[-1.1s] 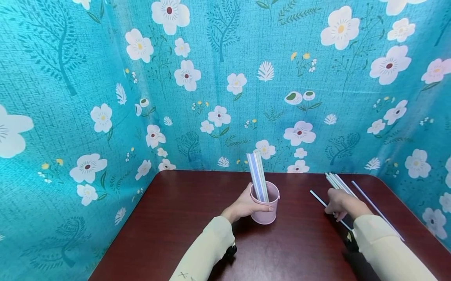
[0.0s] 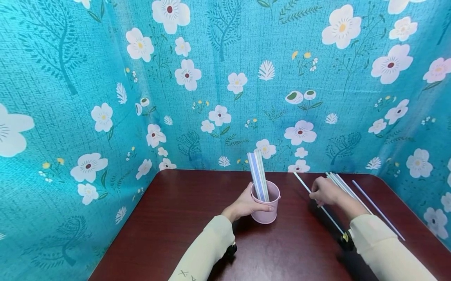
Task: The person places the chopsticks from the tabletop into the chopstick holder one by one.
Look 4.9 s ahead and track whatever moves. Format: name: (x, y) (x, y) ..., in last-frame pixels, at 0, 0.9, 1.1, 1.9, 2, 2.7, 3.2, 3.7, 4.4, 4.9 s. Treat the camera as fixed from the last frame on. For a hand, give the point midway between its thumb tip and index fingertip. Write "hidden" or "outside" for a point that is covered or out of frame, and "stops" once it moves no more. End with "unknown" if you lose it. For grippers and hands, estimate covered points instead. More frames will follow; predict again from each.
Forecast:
light blue chopstick: (319, 203) (304, 180) (301, 176) (291, 154) (290, 154) (279, 168) (274, 175) (271, 179) (266, 177) hidden
right hand: (316, 196) (306, 174) (304, 169) (296, 148) (295, 148) (284, 163) (277, 171) (275, 177) (277, 175) (299, 170)

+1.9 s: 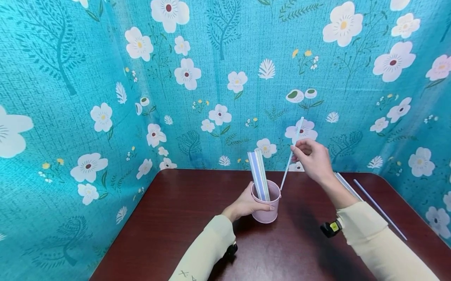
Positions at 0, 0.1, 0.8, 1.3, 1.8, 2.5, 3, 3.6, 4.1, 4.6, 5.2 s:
light blue chopstick: (292, 154) (290, 153) (280, 168) (274, 175) (271, 179) (266, 177) hidden hidden hidden hidden hidden
blue chopstick: hidden hidden (348, 197) (348, 197) (348, 197) (348, 197) (348, 197) (348, 197) (348, 197) (344, 186) (348, 197)
right hand: (297, 148) (295, 148) (285, 162) (278, 171) (275, 177) (277, 174) (300, 169) (331, 176) (346, 187) (349, 192) (347, 197)

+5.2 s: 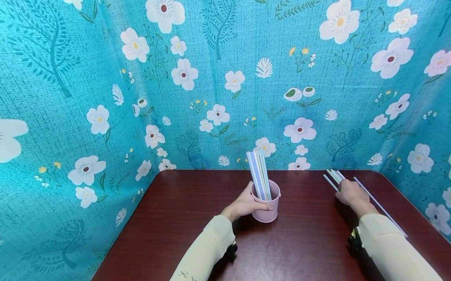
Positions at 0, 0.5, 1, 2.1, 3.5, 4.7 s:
blue chopstick: (343, 197) (339, 199) (338, 202) hidden (302, 160) (283, 160)
right hand: (346, 195) (339, 195) (334, 197) unknown

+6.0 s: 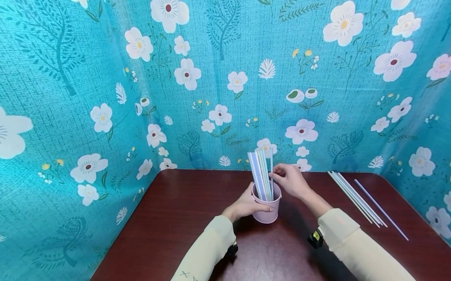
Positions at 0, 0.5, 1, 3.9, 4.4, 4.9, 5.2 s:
right hand: (275, 174) (272, 177) (277, 174) (354, 197) (348, 194) unknown

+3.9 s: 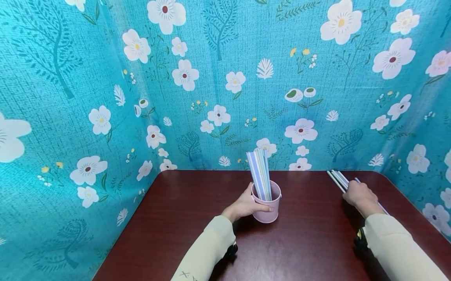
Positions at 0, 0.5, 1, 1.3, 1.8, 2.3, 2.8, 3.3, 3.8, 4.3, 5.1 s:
pale green chopstick: (345, 192) (344, 191) (343, 195) (343, 197) (342, 202) (333, 198) (317, 185) (303, 162) (292, 154) (287, 153) (280, 165)

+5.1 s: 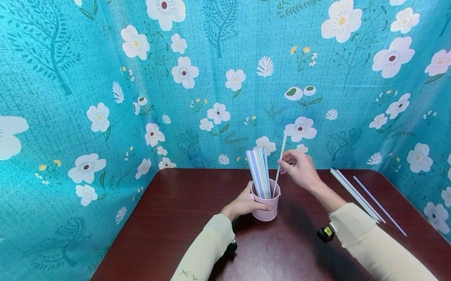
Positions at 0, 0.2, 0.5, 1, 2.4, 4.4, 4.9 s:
pale green chopstick: (280, 164) (277, 167) (274, 176) (271, 176) (268, 174) hidden hidden
pale green chopstick: (354, 196) (354, 196) (354, 196) (354, 196) hidden (349, 199) (345, 199)
right hand: (283, 161) (280, 166) (277, 173) (275, 176) (325, 173) (350, 197) unknown

